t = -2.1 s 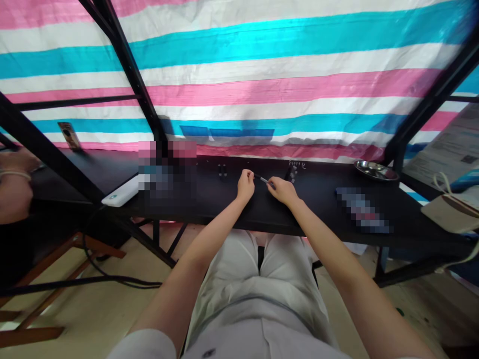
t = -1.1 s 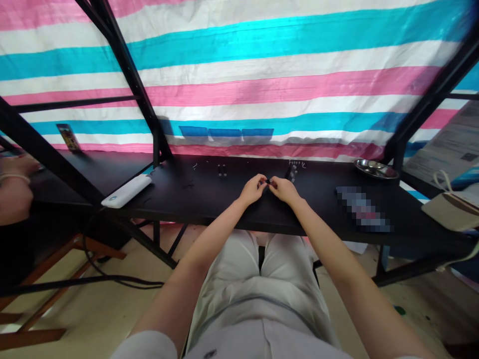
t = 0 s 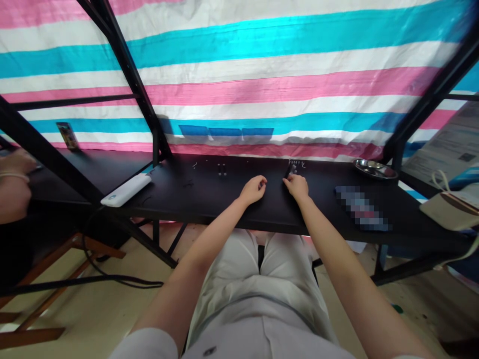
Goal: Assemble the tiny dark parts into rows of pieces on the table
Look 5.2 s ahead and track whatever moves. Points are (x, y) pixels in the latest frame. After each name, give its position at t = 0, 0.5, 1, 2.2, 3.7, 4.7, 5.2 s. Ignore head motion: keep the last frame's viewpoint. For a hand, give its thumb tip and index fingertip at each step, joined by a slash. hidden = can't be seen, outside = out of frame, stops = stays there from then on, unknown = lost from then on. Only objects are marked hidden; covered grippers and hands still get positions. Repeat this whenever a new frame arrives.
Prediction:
small dark piece with silver tip: (225, 170) (225, 170) (225, 170) (225, 170) (262, 171) (263, 180) (263, 180)
left hand: (263, 186)/(267, 184) (263, 187)/(267, 184) (263, 187)/(267, 184) (264, 189)/(268, 187) (255, 170)/(261, 168) (260, 179)/(261, 178) (259, 177)/(260, 180)
right hand: (284, 180)/(286, 181) (284, 179)/(286, 181) (288, 182)/(291, 184) (288, 183)/(295, 181) (286, 172)/(285, 172) (268, 182)/(269, 181) (268, 181)/(269, 181)

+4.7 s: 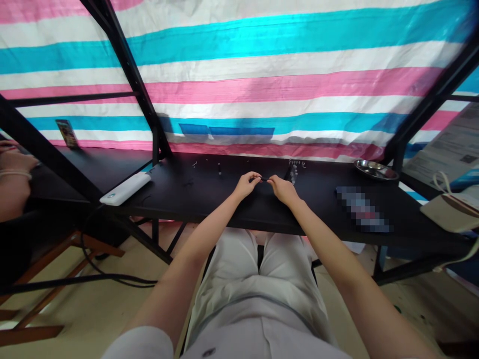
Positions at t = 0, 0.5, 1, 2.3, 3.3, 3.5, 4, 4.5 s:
small dark piece with silver tip: (263, 179) (263, 179) (261, 180) (260, 178) (267, 183) (271, 185) (287, 180) (288, 180)
left hand: (260, 179)/(261, 177) (260, 177)/(260, 180) (257, 175)/(257, 182) (255, 174)/(254, 179) (264, 185)/(268, 183) (258, 179)/(261, 177) (251, 176)/(253, 177) (251, 177)/(253, 177)
right hand: (269, 181)/(269, 181) (268, 181)/(269, 181) (266, 182)/(267, 182) (265, 183)/(266, 182) (267, 187)/(267, 188) (270, 187)/(273, 189) (284, 183)/(286, 185) (284, 183)/(286, 185)

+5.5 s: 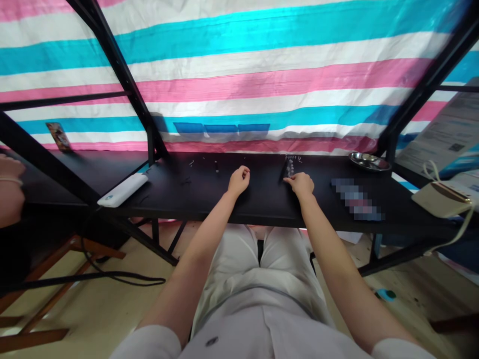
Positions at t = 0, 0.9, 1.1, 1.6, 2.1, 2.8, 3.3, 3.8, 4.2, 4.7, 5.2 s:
small dark piece with silver tip: (216, 167) (216, 167) (216, 167) (216, 167) (216, 165) (259, 168) (265, 174) stops
left hand: (248, 174)/(250, 173) (242, 173)/(244, 171) (234, 171)/(235, 166) (230, 173)/(225, 164) (227, 172)/(222, 162) (259, 171)/(263, 165) (264, 174)/(267, 177) (262, 173)/(261, 171) (261, 172)/(259, 172) (259, 171)/(257, 173) (263, 174)/(260, 173)
right hand: (284, 179)/(290, 180) (284, 178)/(291, 180) (286, 174)/(294, 178) (291, 169)/(296, 175) (293, 169)/(296, 175) (274, 174)/(276, 174) (266, 180)/(267, 180) stops

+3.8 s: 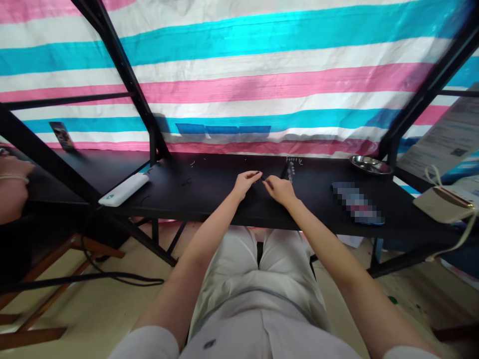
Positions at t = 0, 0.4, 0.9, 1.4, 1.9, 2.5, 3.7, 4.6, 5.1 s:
small dark piece with silver tip: (263, 177) (263, 177) (262, 177) (265, 179) (264, 179) (278, 178) (290, 186) (283, 184) (255, 171)
left hand: (263, 175)/(262, 173) (262, 174)/(259, 173) (260, 173)/(257, 175) (263, 176)/(261, 175) (262, 176)/(259, 176) (260, 175)/(257, 175) (284, 186)/(277, 178) (267, 173)/(266, 172) (248, 168)/(246, 166)
right hand: (264, 182)/(266, 183) (265, 181)/(267, 183) (266, 181)/(269, 182) (266, 182)/(267, 181) (264, 183)/(266, 182) (278, 185)/(280, 185) (287, 187)/(293, 187) (281, 189)/(283, 190) (262, 181)/(262, 180)

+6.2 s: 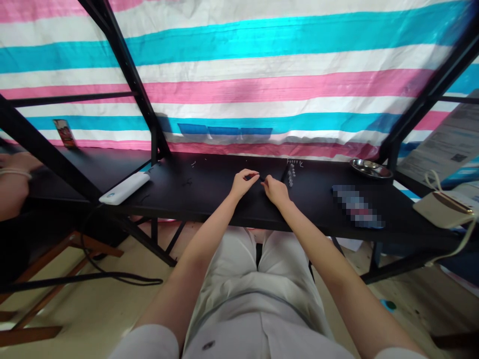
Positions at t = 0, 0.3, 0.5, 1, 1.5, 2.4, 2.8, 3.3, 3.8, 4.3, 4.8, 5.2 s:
small dark piece with silver tip: hidden hidden hidden hidden hidden hidden hidden hidden hidden (289, 182) (269, 176) (263, 177)
small dark piece with silver tip: (260, 177) (260, 178) (262, 179) (260, 176) (241, 166) (218, 169) stops
left hand: (258, 176)/(259, 174) (259, 177)/(259, 175) (260, 178)/(259, 175) (261, 179)/(260, 177) (244, 171)/(242, 172) (221, 174)/(219, 174) (227, 171)/(221, 163) (277, 185)/(282, 172) (280, 181)/(282, 179) (257, 177)/(256, 176) stops
right hand: (263, 183)/(265, 182) (263, 183)/(266, 182) (263, 183)/(266, 182) (262, 182)/(264, 182) (260, 183)/(263, 181) (270, 175)/(271, 176) (300, 177)/(300, 171) (292, 188)/(294, 184) (290, 186)/(292, 185) (289, 184)/(291, 185) (273, 185)/(272, 185) (271, 186)/(269, 186)

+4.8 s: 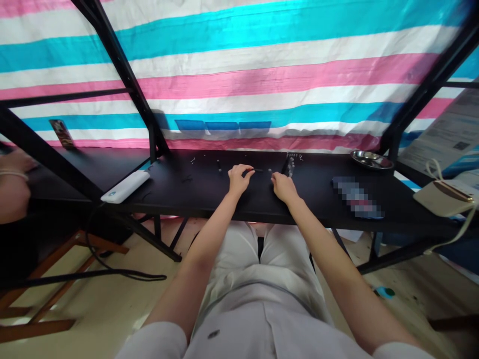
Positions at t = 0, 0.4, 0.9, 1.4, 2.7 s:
left hand: (252, 171)/(252, 169) (254, 171)/(255, 170) (259, 174)/(262, 166) (261, 176)/(263, 173) (235, 167)/(238, 170)
right hand: (273, 179)/(271, 179) (271, 180)/(269, 180) (269, 180)/(270, 181) (267, 180)/(268, 182) (234, 172)/(235, 173)

